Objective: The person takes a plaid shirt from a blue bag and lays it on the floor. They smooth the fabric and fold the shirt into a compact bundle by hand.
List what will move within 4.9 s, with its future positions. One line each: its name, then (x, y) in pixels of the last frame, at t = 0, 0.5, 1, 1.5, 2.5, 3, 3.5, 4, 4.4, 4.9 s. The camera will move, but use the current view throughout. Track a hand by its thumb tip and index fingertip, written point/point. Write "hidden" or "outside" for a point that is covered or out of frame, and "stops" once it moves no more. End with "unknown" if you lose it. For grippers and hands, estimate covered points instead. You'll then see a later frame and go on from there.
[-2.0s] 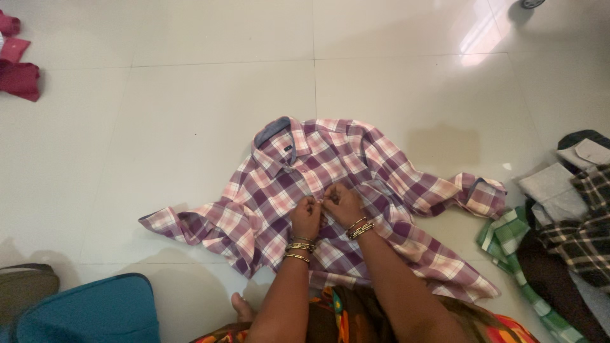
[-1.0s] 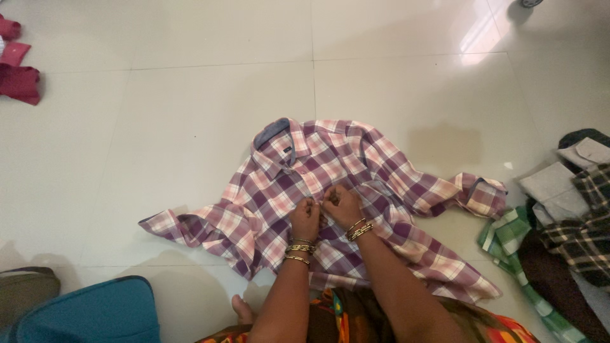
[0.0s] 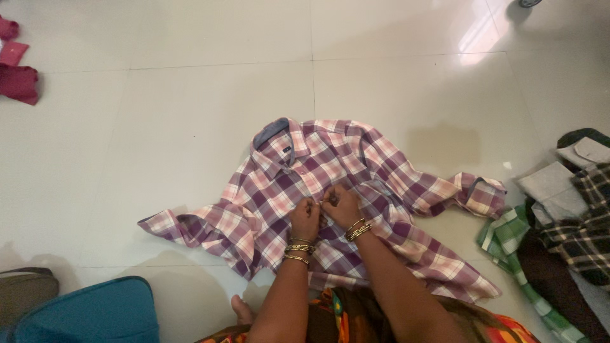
left hand: (318, 203)/(319, 207) (318, 203)/(318, 206) (317, 203)/(318, 207) (318, 203)/(319, 206) (315, 201)/(319, 200) (315, 201)/(320, 200) (309, 186)/(312, 186) (316, 186)/(308, 179) (330, 213)/(307, 184) (332, 228)/(315, 186)
right hand: (323, 203)/(326, 198) (323, 202)/(326, 199) (323, 202)/(327, 199) (324, 203)/(326, 200) (320, 204)/(325, 198) (327, 200)/(329, 194) (355, 190)/(351, 173) (343, 185)/(347, 164) (345, 179)/(348, 157) (345, 182)/(349, 159)

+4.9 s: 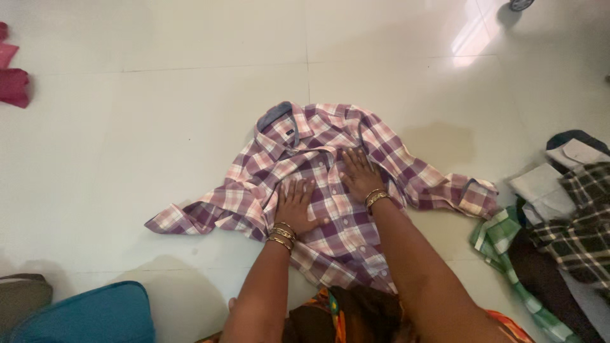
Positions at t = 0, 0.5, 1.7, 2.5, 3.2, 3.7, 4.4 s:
purple and pink plaid shirt: (322, 179) (313, 194) (321, 196) (316, 185) stops
left hand: (328, 220)/(311, 178) (329, 281)/(321, 261) (322, 245)/(321, 238) (328, 221)/(329, 221) (328, 220)/(328, 224) stops
right hand: (340, 174)/(344, 151) (378, 200)/(378, 194) (381, 231)/(377, 225) (334, 230)/(339, 223) (333, 221)/(336, 217) stops

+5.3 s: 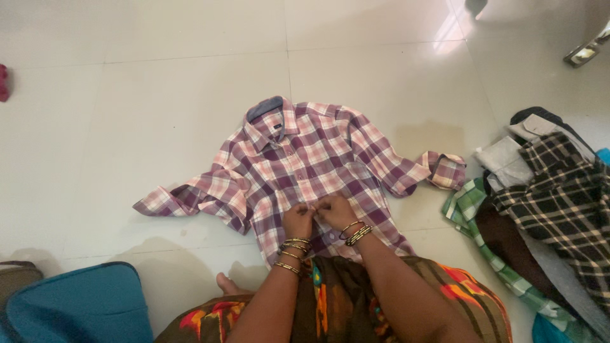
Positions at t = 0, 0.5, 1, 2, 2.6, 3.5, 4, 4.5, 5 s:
left hand: (313, 208)/(308, 208) (311, 207)/(307, 206) (294, 196)/(291, 194) (318, 200)/(317, 205) (316, 197)/(316, 203) stops
right hand: (318, 213)/(316, 207) (319, 218)/(310, 206) (321, 210)/(323, 202) (331, 194)/(331, 186) (324, 196)/(329, 186) (326, 194)/(332, 183) (324, 194)/(330, 182) (323, 198)/(325, 184) (321, 199)/(321, 186)

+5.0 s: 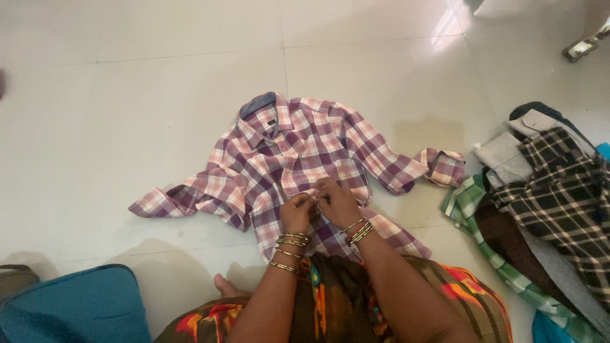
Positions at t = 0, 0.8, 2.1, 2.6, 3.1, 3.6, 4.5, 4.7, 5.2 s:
left hand: (314, 197)/(315, 199) (298, 189)/(295, 184) (317, 195)/(318, 199) (318, 196)/(318, 201) (317, 197)/(315, 201) (308, 191)/(309, 194) stops
right hand: (318, 198)/(318, 185) (328, 196)/(328, 182) (323, 193)/(326, 180) (324, 193)/(327, 178) (323, 194)/(325, 182) (328, 192)/(329, 175) (319, 196)/(316, 179) (322, 195)/(319, 175) (329, 187)/(331, 172)

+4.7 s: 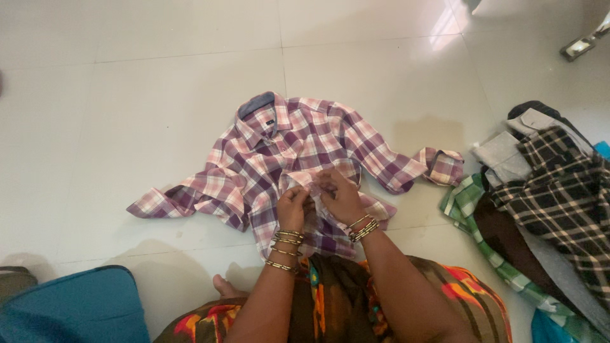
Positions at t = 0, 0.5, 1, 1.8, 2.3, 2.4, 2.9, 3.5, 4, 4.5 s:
left hand: (305, 188)/(307, 191) (308, 188)/(309, 192) (325, 200)/(322, 202) (315, 197)/(313, 198) (316, 197)/(316, 197) (316, 198)/(315, 198) (318, 200)/(316, 199) (316, 197)/(313, 201) stops
right hand: (323, 195)/(320, 175) (330, 187)/(331, 172) (333, 183)/(337, 169) (323, 196)/(325, 184) (322, 196)/(327, 180) (322, 196)/(327, 180) (323, 195)/(328, 180) (324, 197)/(324, 181) stops

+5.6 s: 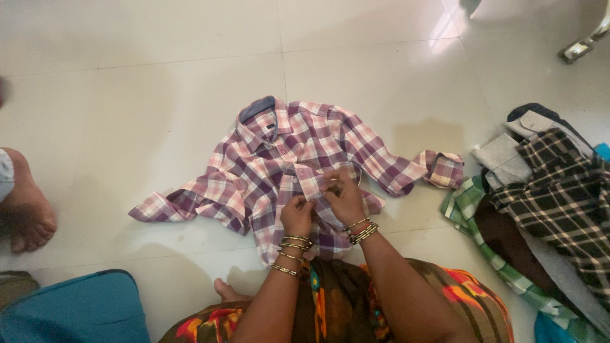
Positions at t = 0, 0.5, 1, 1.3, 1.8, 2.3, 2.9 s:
purple and pink plaid shirt: (301, 174) (300, 175) (303, 182) (303, 193) (310, 215) (308, 216) (324, 228)
left hand: (313, 201)/(311, 202) (340, 238)/(336, 238) (316, 207)/(308, 203) (322, 237)/(319, 222) (303, 199)/(295, 193) (294, 205)/(286, 186) (292, 235)/(302, 209)
right hand: (326, 193)/(326, 177) (317, 201)/(325, 176) (333, 225)/(331, 221) (325, 232)/(325, 222) (335, 239)/(338, 237) (321, 215)/(317, 194) (340, 195)/(323, 176)

